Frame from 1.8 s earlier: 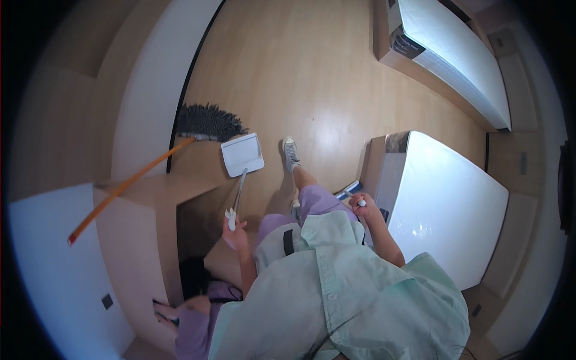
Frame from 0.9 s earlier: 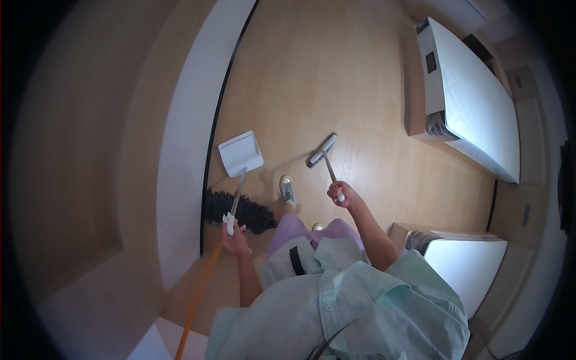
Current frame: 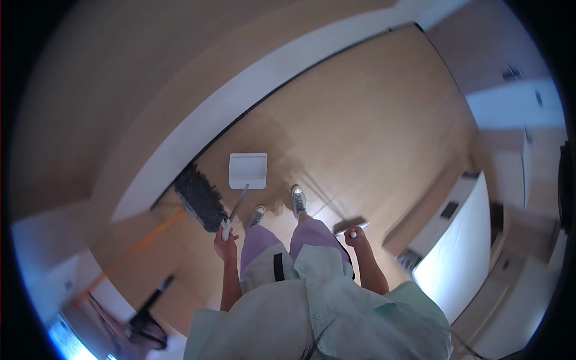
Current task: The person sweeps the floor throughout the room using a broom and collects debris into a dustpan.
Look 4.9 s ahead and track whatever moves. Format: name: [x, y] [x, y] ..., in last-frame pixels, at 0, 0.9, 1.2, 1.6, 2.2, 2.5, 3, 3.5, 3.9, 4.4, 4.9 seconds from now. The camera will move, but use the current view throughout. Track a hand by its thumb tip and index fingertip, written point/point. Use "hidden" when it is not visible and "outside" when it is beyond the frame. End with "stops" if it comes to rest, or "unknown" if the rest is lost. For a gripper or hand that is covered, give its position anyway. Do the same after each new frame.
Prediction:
white long-handled dustpan: [248, 174] [287, 246] [314, 255] [325, 245] [342, 173] [344, 168] [358, 168] [366, 168] [382, 162] [416, 161] [441, 171]
white broom with metal handle: [351, 229] [314, 178] [323, 168] [324, 155] [291, 114] [286, 130] [353, 163] [377, 164] [395, 142] [411, 68] [446, 89]
left hand: [233, 231]/[227, 223] [339, 275]/[330, 277] [357, 278]/[348, 281] [365, 265]/[356, 267] [374, 190]/[367, 195] [375, 172]/[368, 178] [383, 174]/[377, 180] [419, 157]/[418, 157] [421, 156]/[423, 155] [445, 156]/[445, 156] [459, 168]/[458, 165]
right hand: [354, 226]/[356, 228] [354, 175]/[358, 172] [386, 168]/[386, 167] [379, 162]/[381, 162] [348, 109]/[351, 109] [356, 123]/[355, 121] [399, 122]/[397, 120] [416, 111]/[411, 110] [432, 80]/[429, 80] [436, 68]/[436, 69] [453, 90]/[455, 90]

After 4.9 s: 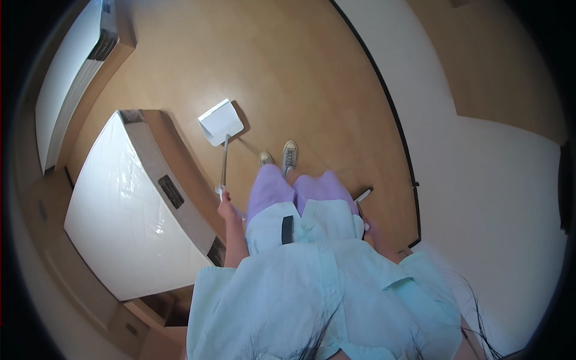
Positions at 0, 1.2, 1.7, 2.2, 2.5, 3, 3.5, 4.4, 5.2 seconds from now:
white long-handled dustpan: [222, 125] [244, 245] [291, 259] [299, 259] [294, 245] [290, 225] [281, 156] [194, 26] [151, 7]
white broom with metal handle: [360, 198] [323, 199] [352, 239] [381, 251] [395, 241] [403, 198] [407, 150] [328, 21] outside
left hand: [224, 194]/[229, 198] [269, 282]/[271, 281] [309, 298]/[308, 297] [305, 297]/[302, 296] [298, 285]/[295, 284] [301, 274]/[298, 273] [280, 212]/[283, 215] [216, 64]/[216, 67] [149, 30]/[149, 32]
right hand: [361, 217]/[363, 219] [340, 247]/[341, 248] [380, 269]/[379, 270] [418, 276]/[417, 278] [399, 261]/[399, 261] [399, 197]/[399, 202] [406, 148]/[407, 153] [333, 29]/[336, 29] outside

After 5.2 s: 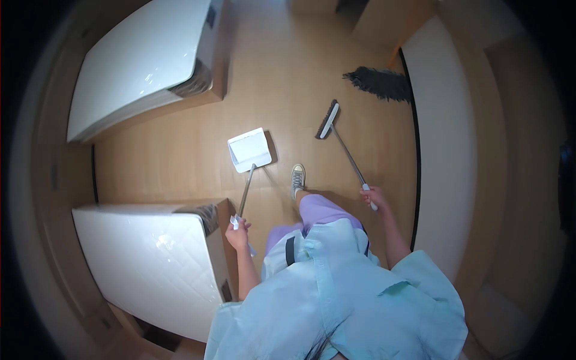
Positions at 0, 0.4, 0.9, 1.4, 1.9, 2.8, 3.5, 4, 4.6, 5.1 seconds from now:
white long-handled dustpan: [250, 153] [251, 84] [244, 74] [258, 60] [261, 57] [258, 73] [284, 114] [301, 146] [306, 173] [313, 180]
white broom with metal handle: [330, 121] [345, 101] [293, 59] [317, 8] [280, 14] [246, 67] [276, 128] [372, 196] [336, 310] [303, 310]
left hand: [243, 219]/[243, 218] [233, 142]/[230, 143] [225, 117]/[221, 116] [250, 86]/[244, 88] [253, 89]/[248, 90] [254, 104]/[249, 102] [235, 163]/[236, 162] [255, 184]/[255, 179] [268, 188]/[271, 182] [285, 182]/[286, 184]
right hand: [364, 191]/[366, 194] [358, 165]/[361, 169] [327, 100]/[328, 102] [341, 48]/[343, 51] [315, 54]/[315, 51] [317, 119]/[321, 122] [299, 216]/[300, 217] [325, 292]/[323, 297] [308, 306]/[306, 309] [295, 302]/[300, 305]

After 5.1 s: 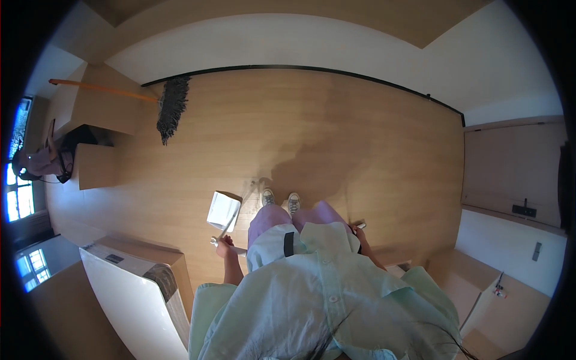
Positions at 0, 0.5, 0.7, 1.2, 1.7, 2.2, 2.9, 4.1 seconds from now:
white long-handled dustpan: [224, 211] [218, 183] [211, 172] [203, 110] [228, 70] [229, 75] [223, 77] [242, 106]
white broom with metal handle: [359, 227] [366, 182] [353, 155] [322, 70] [267, 40] [230, 66] [228, 73] [244, 97]
left hand: [223, 237]/[226, 236] [222, 211]/[228, 211] [214, 202]/[221, 204] [197, 166]/[200, 165] [219, 94]/[218, 100] [227, 96]/[227, 102] [224, 94]/[223, 100] [250, 163]/[251, 165]
right hand: [347, 234]/[352, 230] [365, 178]/[367, 178] [354, 149]/[356, 148] [319, 91]/[320, 91] [288, 70]/[289, 72] [295, 67]/[294, 70] [281, 91]/[280, 92] [283, 156]/[283, 155]

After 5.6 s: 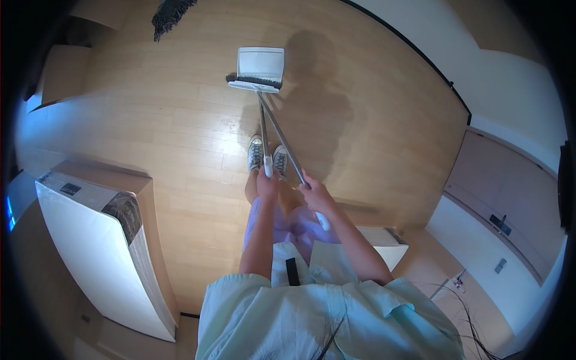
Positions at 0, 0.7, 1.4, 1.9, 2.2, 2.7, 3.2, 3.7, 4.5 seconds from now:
white long-handled dustpan: [260, 68] [255, 72] [260, 72] [261, 65] [262, 64] [261, 62] [257, 62] [282, 52] [363, 65]
white broom with metal handle: [255, 86] [249, 88] [256, 74] [272, 65] [274, 73] [276, 70] [257, 39] [277, 62] [426, 140]
left hand: [277, 171]/[272, 168] [272, 180]/[268, 175] [271, 179]/[267, 174] [283, 175]/[288, 172] [282, 177]/[286, 176] [285, 167]/[283, 165] [268, 165]/[267, 162] [265, 156]/[263, 153] [345, 80]/[345, 83]
right hand: [302, 185]/[305, 168] [295, 178]/[297, 163] [317, 189]/[311, 179] [291, 154]/[286, 164] [289, 165]/[285, 179] [318, 174]/[317, 191] [299, 156]/[303, 157] [319, 176]/[320, 178] [402, 188]/[400, 191]

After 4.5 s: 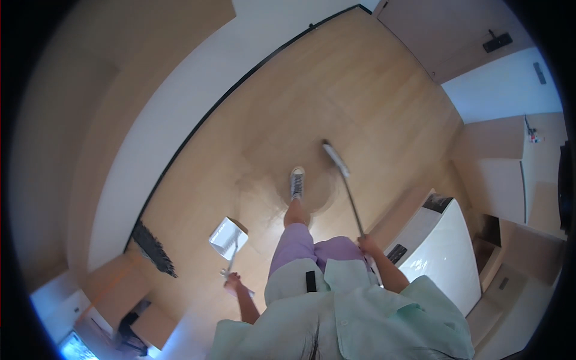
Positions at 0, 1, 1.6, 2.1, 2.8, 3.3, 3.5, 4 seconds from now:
white long-handled dustpan: [229, 239] [290, 81] [330, 14] [343, 9] [352, 38] [379, 71] [368, 71] [332, 103]
white broom with metal handle: [337, 160] [408, 128] [423, 66] outside [346, 7] [331, 14] [317, 14] [290, 44]
left hand: [234, 273]/[236, 275] [285, 100]/[290, 99] [347, 28]/[347, 32] [356, 18]/[359, 18] [394, 45]/[393, 46] [405, 66]/[405, 68] [401, 69]/[400, 70] [369, 92]/[368, 90]
right hand: [357, 239]/[361, 239] [413, 128]/[415, 130] [428, 75]/[430, 74] [412, 20]/[414, 22] [355, 17]/[355, 16] [344, 22]/[344, 22] [330, 23]/[330, 24] [285, 47]/[286, 45]

